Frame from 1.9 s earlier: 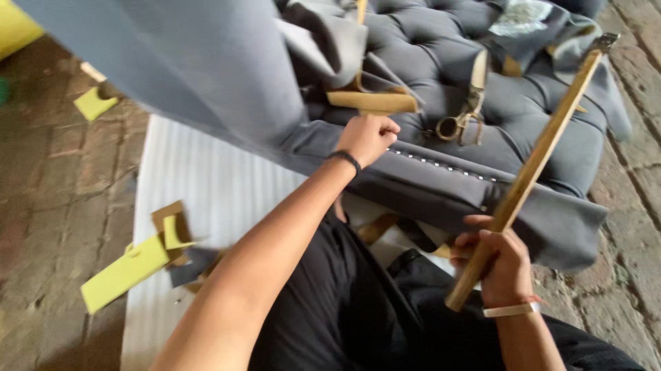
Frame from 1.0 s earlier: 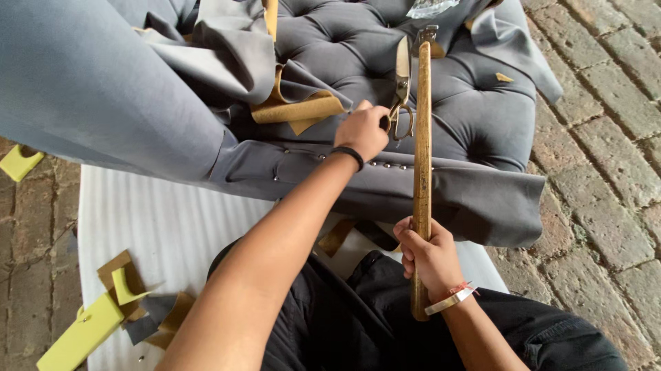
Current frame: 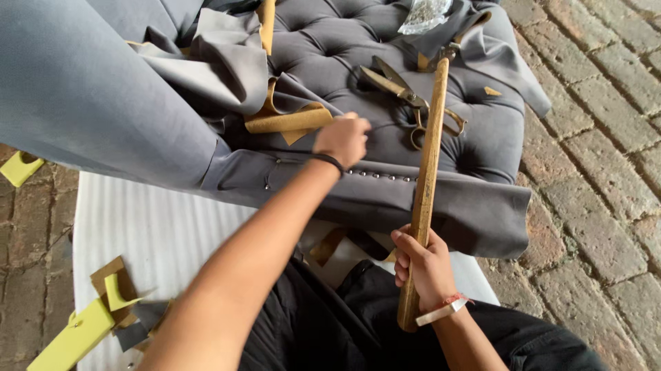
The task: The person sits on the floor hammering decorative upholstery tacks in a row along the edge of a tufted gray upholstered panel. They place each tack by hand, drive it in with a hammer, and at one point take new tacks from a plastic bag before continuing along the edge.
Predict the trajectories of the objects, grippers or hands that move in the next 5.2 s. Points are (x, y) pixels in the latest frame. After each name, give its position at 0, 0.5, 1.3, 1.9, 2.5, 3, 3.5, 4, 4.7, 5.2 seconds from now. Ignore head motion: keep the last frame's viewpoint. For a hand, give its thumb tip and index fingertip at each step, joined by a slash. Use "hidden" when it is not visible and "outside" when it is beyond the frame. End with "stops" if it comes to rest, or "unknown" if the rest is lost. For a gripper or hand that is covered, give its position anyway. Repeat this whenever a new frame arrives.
wooden-handled hammer: (427, 183) (413, 178) (426, 158) (440, 143) (382, 185) (365, 221) (369, 211) (373, 205) (379, 191) (384, 179)
silver upholstery tack: hidden (356, 138) (380, 223) (381, 211) (302, 143) stops
left hand: (363, 139)/(365, 134) (355, 132)/(355, 132) (385, 221)/(386, 220) (385, 211)/(389, 208) (310, 150)/(312, 145) (319, 150)/(321, 146) (317, 141)/(325, 142) (313, 139)/(325, 141) (301, 130)/(317, 116) (297, 130)/(310, 114)
right hand: (396, 233)/(399, 237) (389, 233)/(391, 237) (395, 224)/(391, 226) (400, 210)/(400, 214) (378, 253)/(377, 223) (377, 275)/(382, 276) (382, 266)/(389, 275) (392, 267)/(401, 270) (386, 256)/(392, 267) (395, 258)/(393, 264)

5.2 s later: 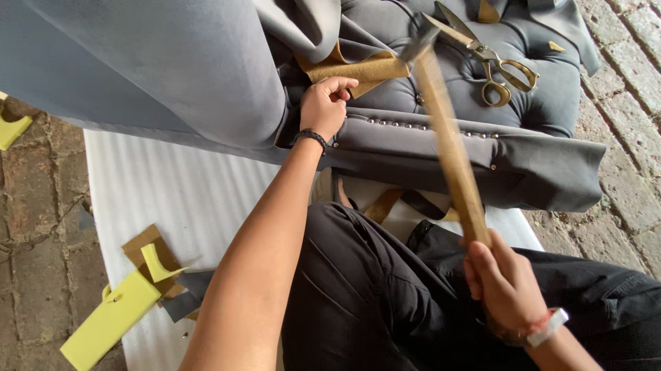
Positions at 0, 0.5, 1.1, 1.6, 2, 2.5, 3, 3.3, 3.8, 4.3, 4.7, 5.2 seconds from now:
wooden-handled hammer: (454, 160) (433, 198) (482, 140) (471, 136) (487, 115) (506, 121) (502, 117) (458, 138) (415, 187) (416, 197) (429, 187) (424, 188)
silver upholstery tack: hidden hidden hidden (418, 98) (466, 133) (482, 179) (465, 163) (344, 113) (352, 114) stops
left hand: (338, 101)/(355, 84) (341, 96)/(349, 84) (410, 102)/(411, 95) (399, 95)/(400, 97) (432, 132)/(436, 136) (455, 181)/(456, 176) (433, 172)/(441, 164) (334, 118)/(333, 113) (350, 124)/(351, 117) (359, 119)/(359, 110) (353, 121)/(360, 115) (351, 118)/(359, 115)
right hand: (472, 241)/(462, 245) (451, 244)/(452, 260) (458, 191)/(454, 193) (451, 191)/(446, 194) (455, 183)/(449, 186) (464, 175)/(462, 181) (461, 175)/(458, 180) (440, 195)/(435, 197) (436, 238)/(428, 234) (433, 245)/(432, 247) (441, 244)/(444, 258) (440, 246)/(446, 257)

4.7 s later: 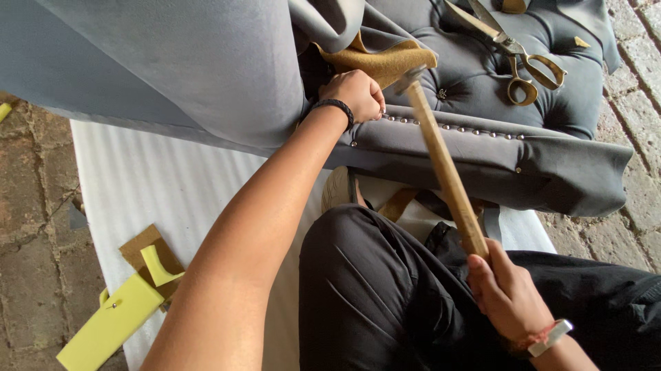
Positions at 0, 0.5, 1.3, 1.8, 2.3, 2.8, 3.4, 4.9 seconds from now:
wooden-handled hammer: (454, 191) (450, 192) (500, 172) (461, 176) (433, 195) (446, 192) (451, 189) (545, 130)
silver upholstery tack: (382, 114) (380, 114) (364, 116) stops
left hand: (374, 117)/(381, 111) (371, 114)/(379, 110) (360, 110)/(369, 94) (356, 106)/(366, 89) (353, 95)/(360, 84) (350, 90)/(355, 84) (345, 90)/(350, 81) (440, 186)/(468, 149)
right hand: (467, 251)/(469, 264) (467, 252)/(470, 263) (504, 246)/(479, 237) (473, 241)/(462, 245) (455, 252)/(441, 255) (449, 251)/(433, 265) (449, 249)/(435, 264) (530, 182)/(556, 150)

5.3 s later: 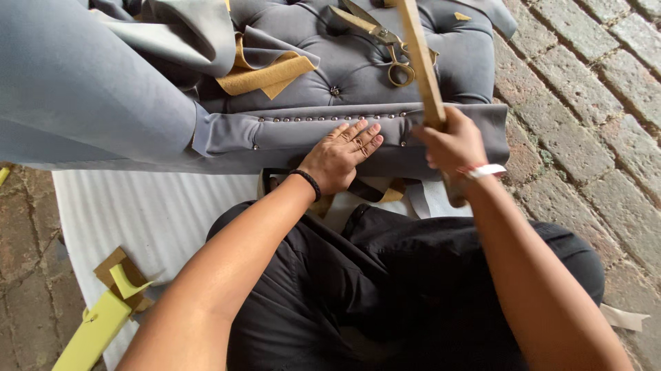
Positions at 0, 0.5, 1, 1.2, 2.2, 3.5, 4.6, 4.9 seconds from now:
wooden-handled hammer: (428, 85) (383, 88) (381, 81) (382, 86) (390, 83) (413, 91) (425, 107) (442, 140)
silver upholstery tack: hidden hidden hidden hidden (320, 80) (392, 130) (398, 145) (392, 148)
left hand: (349, 159)/(379, 137) (329, 95)/(329, 90) (322, 88)/(326, 89) (323, 90)/(328, 90) (317, 76)/(316, 76) (383, 130)/(386, 133) (395, 150)/(396, 144) (388, 153)/(389, 149)
right hand: (420, 132)/(424, 122) (382, 140)/(407, 124) (380, 145)/(402, 128) (379, 145)/(401, 126) (380, 144)/(399, 127) (396, 133)/(394, 139) (401, 145)/(403, 151) (424, 185)/(422, 177)

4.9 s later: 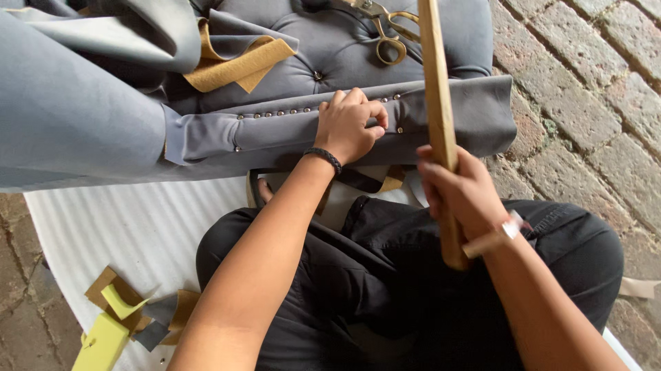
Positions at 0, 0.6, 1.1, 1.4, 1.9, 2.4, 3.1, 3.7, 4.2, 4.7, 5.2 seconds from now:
wooden-handled hammer: (439, 113) (460, 224) (446, 232) (449, 229) (448, 230) (455, 223) (464, 227) (508, 131) (480, 149) (510, 144) (520, 106)
left hand: (381, 132)/(381, 128) (384, 128)/(383, 127) (385, 127)/(386, 122) (387, 128)/(388, 122) (386, 124)/(388, 121) (374, 127)/(382, 113) (375, 125)/(381, 109) (362, 119)/(362, 89) (353, 123)/(354, 93) stops
right hand: (423, 165)/(419, 156) (458, 308)/(458, 274) (454, 290)/(453, 275) (454, 287)/(454, 274) (456, 287)/(457, 273) (462, 283)/(466, 270) (474, 300)/(466, 286) (568, 151)/(586, 147) (524, 159)/(540, 168) (530, 165)/(537, 156) (541, 173)/(556, 170)

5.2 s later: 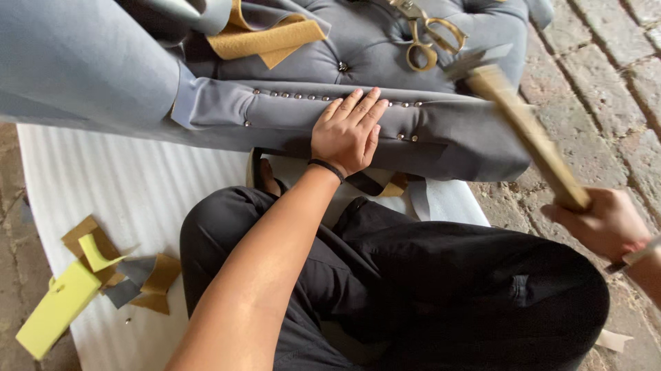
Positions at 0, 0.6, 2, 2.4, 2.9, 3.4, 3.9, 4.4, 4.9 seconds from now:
wooden-handled hammer: (537, 144) (532, 136) (461, 164) (462, 186) (442, 184) (429, 220) (420, 235) (424, 255) (422, 257)
silver upholstery tack: hidden hidden hidden hidden (336, 54) (346, 90) (374, 135) (388, 140) (395, 136)
left hand: (374, 126)/(382, 100) (373, 138)/(387, 107) (257, 74)/(267, 62) (346, 73)/(350, 65) (333, 56)/(328, 53) (343, 89)/(347, 81) (371, 136)/(372, 128) (386, 141)/(386, 135) (395, 140)/(391, 128)
right hand: (543, 214)/(558, 214) (543, 210)/(557, 213) (421, 214)/(433, 189) (436, 249)/(441, 216) (418, 236)/(422, 218) (398, 263)/(408, 242) (391, 282)/(400, 261) (400, 321)/(409, 294) (415, 301)/(410, 295)

